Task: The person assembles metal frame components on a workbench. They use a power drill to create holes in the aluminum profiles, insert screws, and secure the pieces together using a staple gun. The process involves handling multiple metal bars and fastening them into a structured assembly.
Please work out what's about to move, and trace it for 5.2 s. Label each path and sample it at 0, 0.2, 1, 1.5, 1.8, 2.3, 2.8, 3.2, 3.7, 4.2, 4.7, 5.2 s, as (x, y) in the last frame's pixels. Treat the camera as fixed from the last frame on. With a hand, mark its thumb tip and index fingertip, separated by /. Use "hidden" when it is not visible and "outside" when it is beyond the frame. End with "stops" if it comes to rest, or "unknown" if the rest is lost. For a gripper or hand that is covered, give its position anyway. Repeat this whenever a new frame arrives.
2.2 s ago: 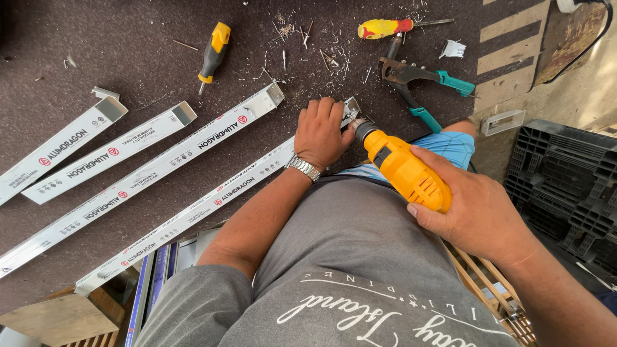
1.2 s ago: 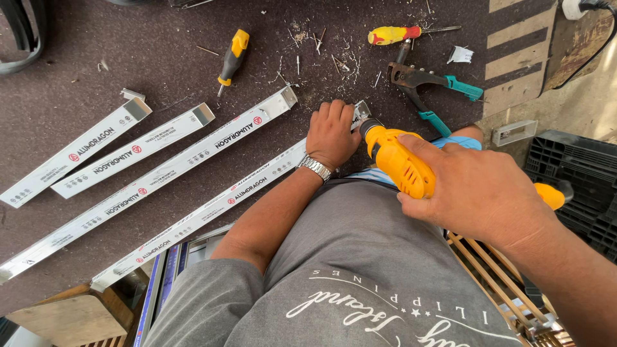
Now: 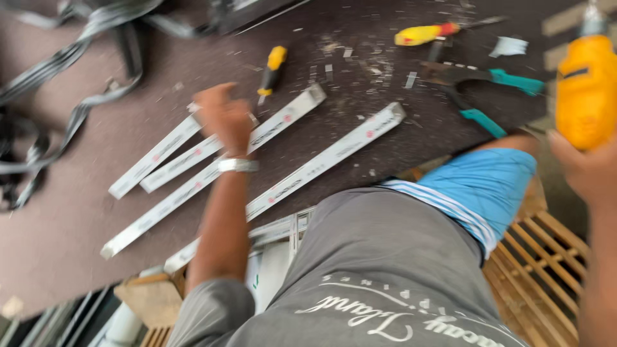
yellow power drill: (586, 89) (591, 70) outside stops
small metal angle bracket: (194, 108) (185, 90) (335, 116) (439, 167) (480, 217) (450, 194) (414, 202) (432, 137) (432, 114) (426, 111) (416, 113) (414, 110)
long white aluminum bar: (287, 187) (287, 187) (287, 187) (287, 187) (287, 187) (287, 187) (287, 187) (291, 187) (310, 175) (313, 173) (303, 169) (304, 170)
left hand: (233, 102)/(234, 85) (192, 100)/(188, 85) (323, 110)/(328, 103) (410, 150)/(414, 138) (422, 175)/(429, 165) (403, 168)/(412, 165) (389, 177)/(389, 186) (377, 151)/(383, 112) (398, 133)/(403, 98) (402, 130)/(414, 98) (395, 113)/(403, 104) (392, 112)/(402, 104)
right hand: (542, 140)/(602, 95) (536, 110)/(609, 61) (417, 142)/(420, 114) (426, 156)/(427, 147) (466, 180)/(464, 175) (441, 174)/(442, 167) (411, 185)/(406, 182) (425, 132)/(428, 126) (418, 111)/(426, 114) (417, 110)/(421, 113) (409, 119)/(412, 117) (506, 105)/(539, 79)

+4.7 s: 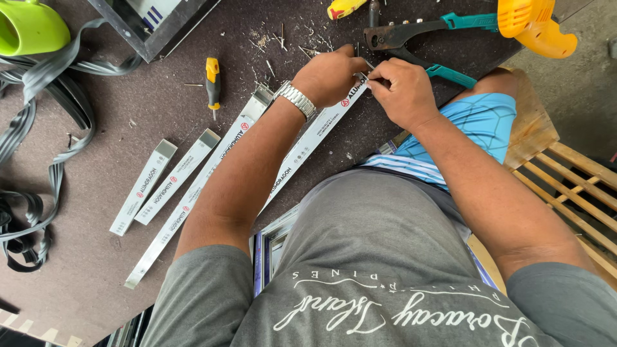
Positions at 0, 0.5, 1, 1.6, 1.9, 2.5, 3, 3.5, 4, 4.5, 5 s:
yellow power drill: (528, 20) (528, 20) (517, 18) (533, 81) (440, 141) (417, 131) (415, 126) (395, 127) (391, 124) (441, 136) (481, 105)
small metal angle bracket: (366, 75) (368, 73) (367, 75) (367, 73) (368, 72) (369, 71) (371, 70) (371, 69) (371, 70) (365, 70) (393, 29)
long white aluminum bar: (291, 164) (292, 159) (293, 156) (290, 158) (289, 161) (288, 160) (290, 159) (290, 159) (291, 158) (290, 159) (307, 150)
left hand: (357, 81)/(363, 69) (354, 81)/(363, 70) (354, 82)/(360, 72) (352, 82)/(361, 71) (349, 82)/(361, 68) (348, 84)/(363, 66) (347, 89)/(365, 64) (352, 79)/(363, 68) (353, 80)/(363, 69) (355, 77)/(358, 69) (382, 32)/(389, 17)
right hand: (368, 83)/(371, 80) (467, 35)/outside (494, 49)/outside (537, 134)/(549, 65) (455, 183)/(458, 115) (437, 170)/(433, 105) (434, 166)/(429, 101) (407, 177)/(408, 101) (403, 174)/(405, 96) (456, 179)/(459, 108) (482, 149)/(506, 85)

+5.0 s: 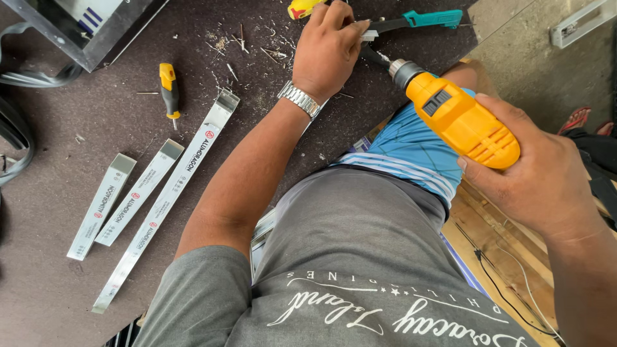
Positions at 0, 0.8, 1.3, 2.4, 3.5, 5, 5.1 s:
yellow power drill: (460, 120) (449, 87) (446, 84) (422, 77) (395, 86) (484, 60) (499, 45)
small metal angle bracket: (369, 36) (371, 40) (369, 40) (368, 44) (366, 44) (362, 45) (357, 47)
left hand: (358, 38)/(365, 23) (363, 35)/(360, 34) (363, 35)/(361, 34) (357, 38)/(358, 37) (356, 37)/(357, 37) (352, 41)/(353, 39) (348, 41)/(350, 40)
right hand: (462, 162)/(483, 100) (462, 138)/(476, 67) (461, 134)/(472, 63) (454, 123)/(443, 50) (433, 134)/(407, 85) (495, 103)/(510, 26) (504, 98)/(536, 18)

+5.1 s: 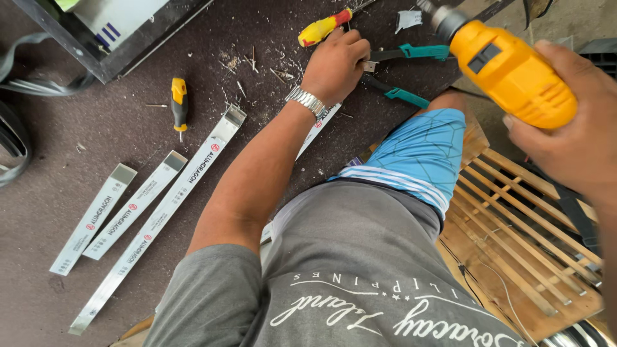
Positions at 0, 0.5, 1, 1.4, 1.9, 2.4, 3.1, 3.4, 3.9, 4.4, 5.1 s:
yellow power drill: (511, 73) (502, 47) (505, 59) stops
hand riveter with teal handles: (390, 66) (390, 66) (390, 66) (477, 109) (416, 154) (386, 164) (396, 152) (429, 158) (411, 159) (412, 151) (401, 156)
small metal angle bracket: (368, 66) (308, 95) (308, 120) (308, 120) hidden hidden hidden (317, 121) (353, 100) (351, 100) (348, 100)
long white aluminum bar: (298, 156) (298, 156) (298, 156) (298, 156) (298, 156) (298, 156) (298, 156) (298, 156) (298, 156) (312, 225) (313, 212)
left hand: (362, 60)/(364, 59) (303, 97)/(302, 91) (277, 93)/(272, 82) (296, 91)/(297, 80) (316, 113)/(317, 105) (310, 132)/(313, 130) (341, 101)/(346, 100) (315, 120)/(316, 114) (346, 101)/(350, 99) (341, 105)/(345, 103) (343, 99)/(344, 102)
right hand: (509, 120)/(541, 50) (493, 73)/(523, 25) (390, 103)/(401, 60) (449, 121)/(455, 98) (412, 165)/(420, 139) (382, 175)/(390, 158) (384, 158)/(374, 146) (418, 158)/(405, 151) (398, 169)/(391, 162) (400, 157)/(395, 143) (389, 162)/(388, 149)

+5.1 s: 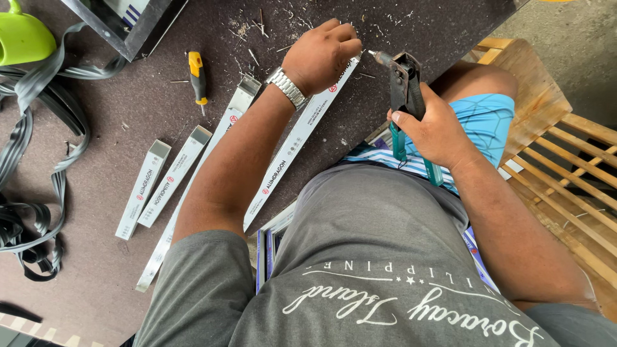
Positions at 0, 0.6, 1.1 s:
hand riveter with teal handles: (409, 104) (394, 96) (381, 88)
left hand: (350, 53)/(351, 56) (336, 64)/(344, 54) (337, 56)/(347, 51)
right hand: (398, 114)/(398, 101) (389, 111)/(399, 95) (377, 105)/(389, 90)

